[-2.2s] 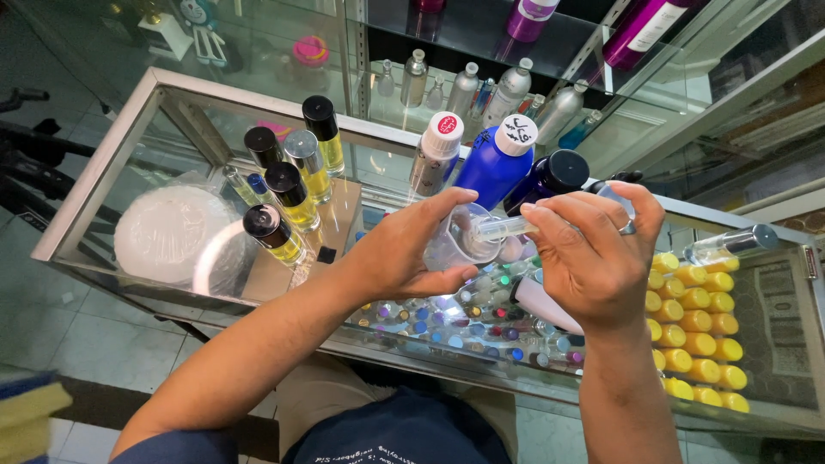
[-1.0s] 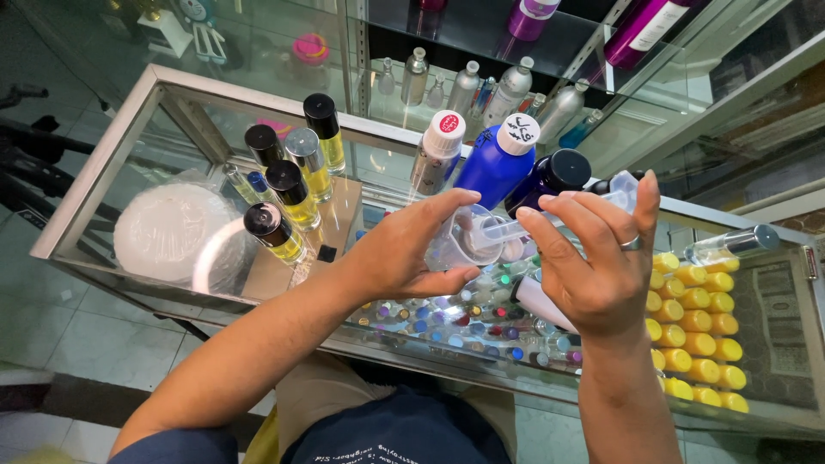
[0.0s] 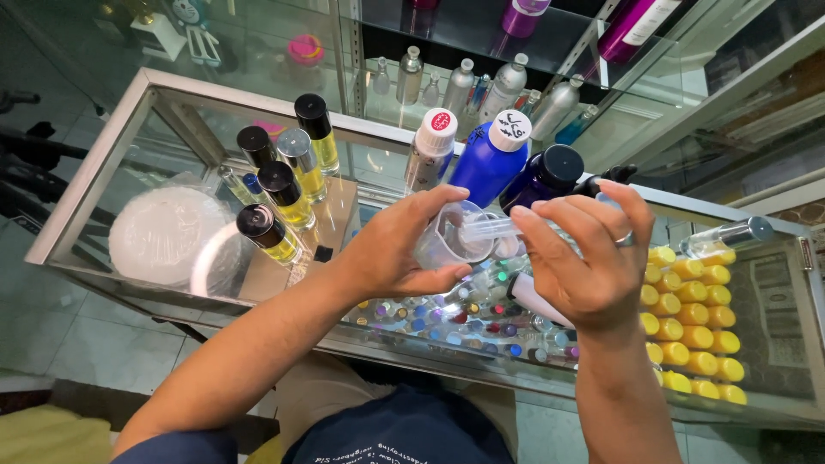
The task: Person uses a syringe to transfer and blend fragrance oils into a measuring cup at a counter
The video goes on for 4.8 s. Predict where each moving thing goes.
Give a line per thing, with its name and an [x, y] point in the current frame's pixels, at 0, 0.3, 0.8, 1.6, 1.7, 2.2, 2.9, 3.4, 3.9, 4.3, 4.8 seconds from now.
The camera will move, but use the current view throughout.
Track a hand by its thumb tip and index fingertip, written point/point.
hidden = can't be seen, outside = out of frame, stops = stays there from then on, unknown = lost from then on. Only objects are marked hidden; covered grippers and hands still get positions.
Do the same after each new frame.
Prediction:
clear plastic measuring cup: [455, 237] [452, 234] [435, 229] [422, 205] [413, 200] [383, 190] [378, 178] [378, 179] [378, 187] stops
clear plastic syringe: [522, 226] [533, 223] [582, 209] [586, 243] [590, 240] [621, 223] [491, 318] [486, 316] stops
left hand: [466, 272]/[461, 194] [464, 268]/[455, 192] [456, 259]/[443, 188] [441, 238]/[435, 167] [431, 234]/[425, 159] [403, 213]/[373, 145] [398, 196]/[357, 136] [398, 194]/[362, 141] [396, 203]/[373, 146] [396, 198]/[384, 144] [407, 212]/[386, 158]
right hand: [532, 212]/[521, 213] [525, 225]/[533, 204] [559, 213]/[582, 191] [572, 260]/[569, 239] [573, 258]/[571, 235] [599, 233]/[610, 213] [483, 325]/[490, 309] [479, 323]/[476, 308] [479, 325]/[472, 304] [544, 251]/[533, 233] [487, 254]/[482, 221]

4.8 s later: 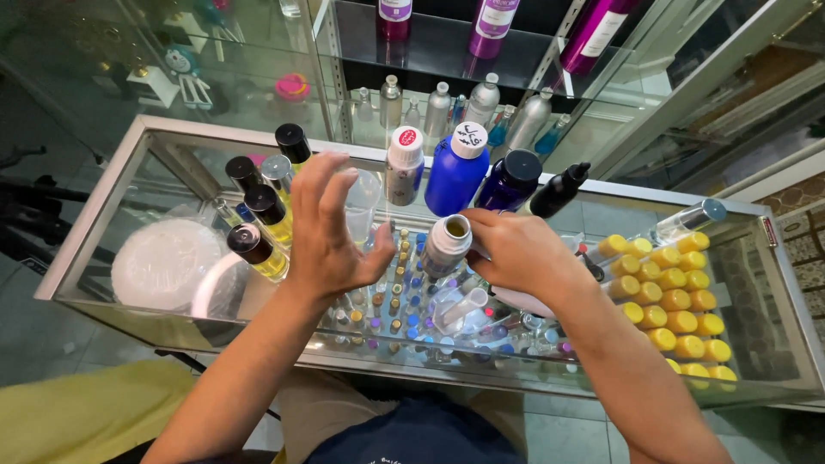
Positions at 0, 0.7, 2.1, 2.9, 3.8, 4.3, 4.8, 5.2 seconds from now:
left hand: [382, 220]/[356, 172] [454, 251]/[467, 214] [451, 237]/[457, 221] [455, 238]/[453, 221] [458, 237]/[457, 223] [459, 238]/[458, 222] [456, 250]/[446, 204] [456, 253]/[450, 204]
right hand: [467, 256]/[459, 227] [476, 237]/[467, 220] [459, 209]/[463, 213] [460, 208]/[457, 210] [457, 211]/[458, 212] [458, 210]/[458, 211] [497, 237]/[495, 233] [486, 258]/[493, 252]

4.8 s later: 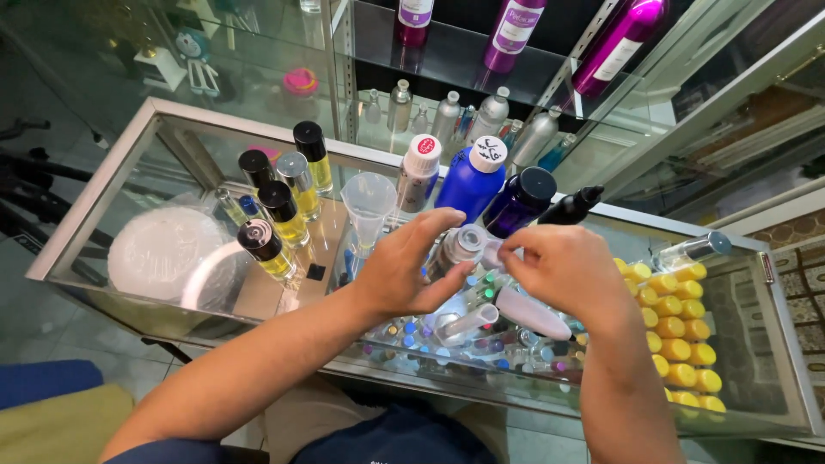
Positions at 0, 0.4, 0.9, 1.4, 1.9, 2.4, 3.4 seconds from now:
white screw cap: [494, 254] [495, 258] [511, 223] [472, 238] stops
right hand: [507, 253]/[505, 249] [493, 273]/[500, 267] [502, 251]/[523, 199] [467, 260]/[474, 228] [463, 258]/[466, 229] [460, 262]/[472, 228] [457, 251]/[462, 224]

